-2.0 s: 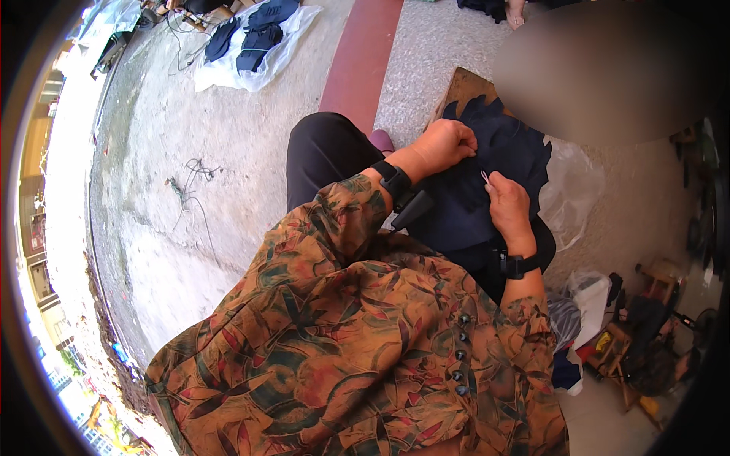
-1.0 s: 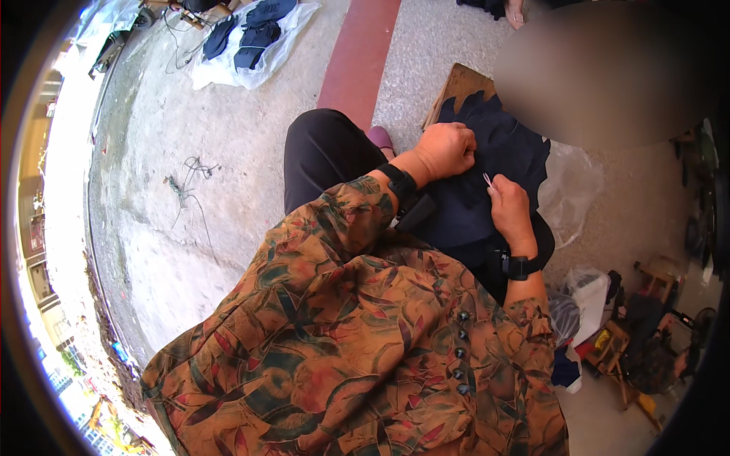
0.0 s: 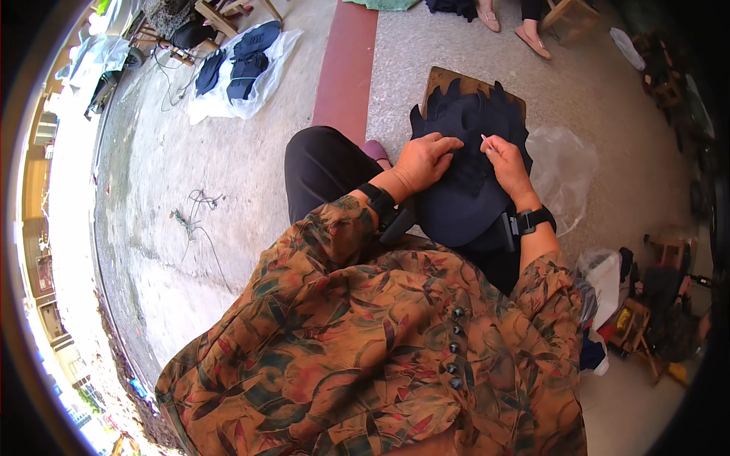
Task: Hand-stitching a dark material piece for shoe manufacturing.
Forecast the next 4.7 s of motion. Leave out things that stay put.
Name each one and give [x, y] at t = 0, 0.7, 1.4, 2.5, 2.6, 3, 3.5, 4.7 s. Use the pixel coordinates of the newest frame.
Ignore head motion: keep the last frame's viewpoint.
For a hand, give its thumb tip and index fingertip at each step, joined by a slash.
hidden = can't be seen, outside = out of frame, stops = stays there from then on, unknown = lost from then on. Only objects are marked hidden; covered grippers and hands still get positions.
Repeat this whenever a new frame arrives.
pink plastic lacing needle: [486, 140] [476, 151] [482, 148] [483, 170] [482, 172] [485, 165] [507, 209] [598, 296]
navy fabric shoe upper: [468, 171] [463, 175] [464, 176] [465, 177] [464, 178] [464, 175] [468, 172] [578, 280]
left hand: [449, 157]/[458, 145] [451, 164]/[453, 157] [451, 176]/[448, 166] [452, 180]/[454, 158] [451, 181]/[455, 162] [453, 178]/[453, 158] [426, 170]/[424, 162] [411, 159]/[413, 155]
right hand: [486, 147]/[483, 145] [475, 152]/[466, 142] [479, 151]/[471, 147] [477, 185]/[484, 175] [476, 185]/[483, 176] [479, 177]/[491, 177] [496, 205]/[498, 225] [594, 288]/[594, 283]

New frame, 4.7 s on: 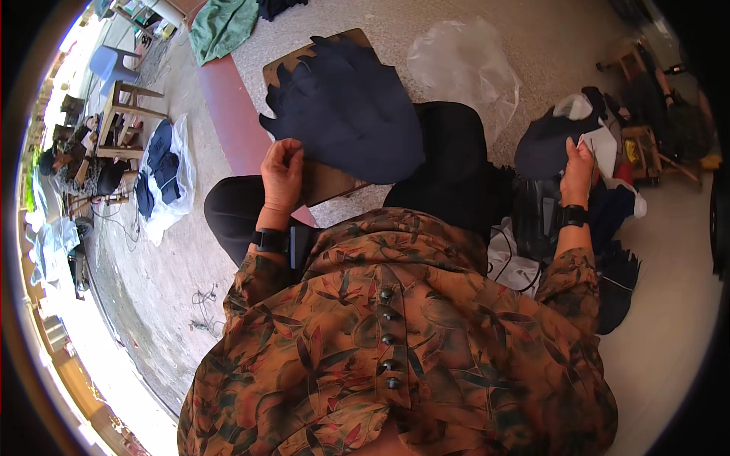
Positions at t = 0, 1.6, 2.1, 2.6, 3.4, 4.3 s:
pink plastic lacing needle: [579, 142] [544, 197] [590, 159] [583, 60] [560, 17] [528, 81]
right hand: [569, 137]/[566, 133] [532, 197]/[534, 201] [585, 128]/[583, 157] [586, 34]/[551, 40] outside/[519, 9] [504, 72]/[502, 81]

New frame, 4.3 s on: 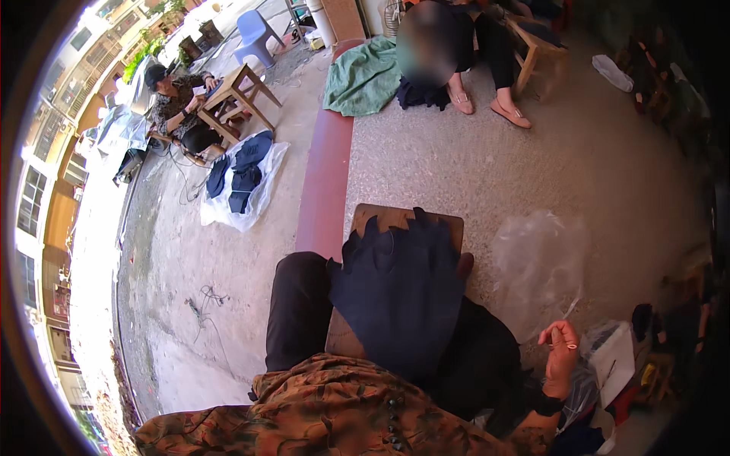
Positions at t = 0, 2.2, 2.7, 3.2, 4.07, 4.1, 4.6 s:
pink plastic lacing needle: [567, 345] hidden hidden [579, 451] [575, 451] [580, 455] [364, 398]

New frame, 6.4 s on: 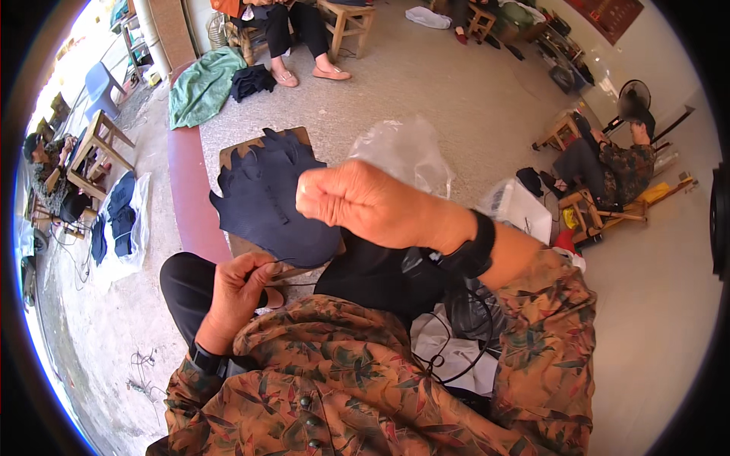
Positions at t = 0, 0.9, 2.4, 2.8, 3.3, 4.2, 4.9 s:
pink plastic lacing needle: hidden [288, 241] [271, 250] [269, 249] [264, 251] [254, 251] [254, 259]
black elastic cord: [291, 271] [267, 251] [266, 256] [265, 254] [277, 290] [253, 254] [271, 295]
left hand: [272, 265]/[274, 270] [261, 258]/[264, 260] [266, 259]/[271, 269] [267, 259]/[265, 262] [258, 257]/[256, 267] [255, 255]/[254, 261] [259, 257]/[262, 263]
right hand: [299, 206]/[320, 218] [283, 251]/[274, 256] [277, 262]/[269, 255] [276, 255]/[266, 246] [273, 261]/[260, 250] [263, 262]/[254, 254] [268, 267]/[273, 271]

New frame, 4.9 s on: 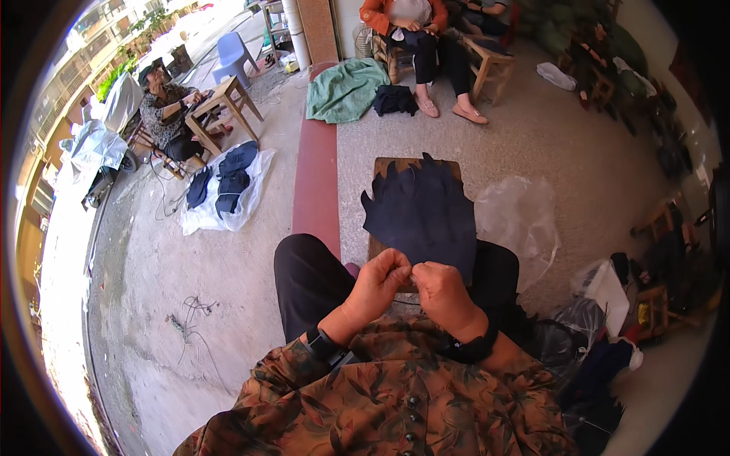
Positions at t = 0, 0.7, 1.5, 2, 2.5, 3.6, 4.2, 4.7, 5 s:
pink plastic lacing needle: [406, 265] [402, 272] [398, 240] [407, 234] [399, 231] [412, 230] [418, 238] [449, 237] [431, 215]
navy fabric shoe upper: [422, 217] [422, 217] [419, 218] [420, 229] stops
left hand: [409, 265]/[408, 271] [351, 247]/[344, 231] [391, 252]/[394, 260] [394, 238]/[394, 237] [387, 234]/[388, 234] [408, 237]/[406, 222] stops
right hand: [416, 276]/[418, 281] [414, 275]/[405, 269] [423, 260]/[432, 236] [402, 275]/[410, 243] [404, 271]/[413, 238] [422, 239]/[423, 228] [427, 239]/[429, 240] [461, 243]/[466, 244] [446, 208]/[443, 215]

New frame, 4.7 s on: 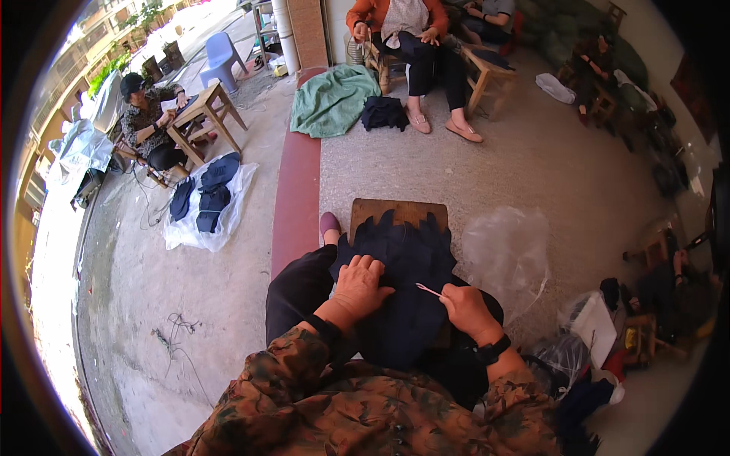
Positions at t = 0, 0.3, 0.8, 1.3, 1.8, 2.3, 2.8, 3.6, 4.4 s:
pink plastic lacing needle: [430, 291] [411, 270] [416, 276] [429, 283] [411, 293] [399, 291] [400, 292] [407, 289] [442, 280]
left hand: [390, 291]/[382, 272] [389, 291]/[381, 272] [389, 292]/[383, 271] [414, 293]/[415, 287] [398, 297]/[397, 295] [383, 291]/[386, 289] [391, 292]/[391, 291] [406, 305]/[398, 276] [405, 305]/[396, 274]
right hand: [442, 297]/[448, 299] [428, 263]/[424, 270] [412, 269]/[409, 276] [420, 281]/[416, 287] [407, 303]/[409, 302] [376, 341]/[377, 313] [379, 344]/[375, 319] [423, 292]/[425, 288] [445, 275]/[447, 282]

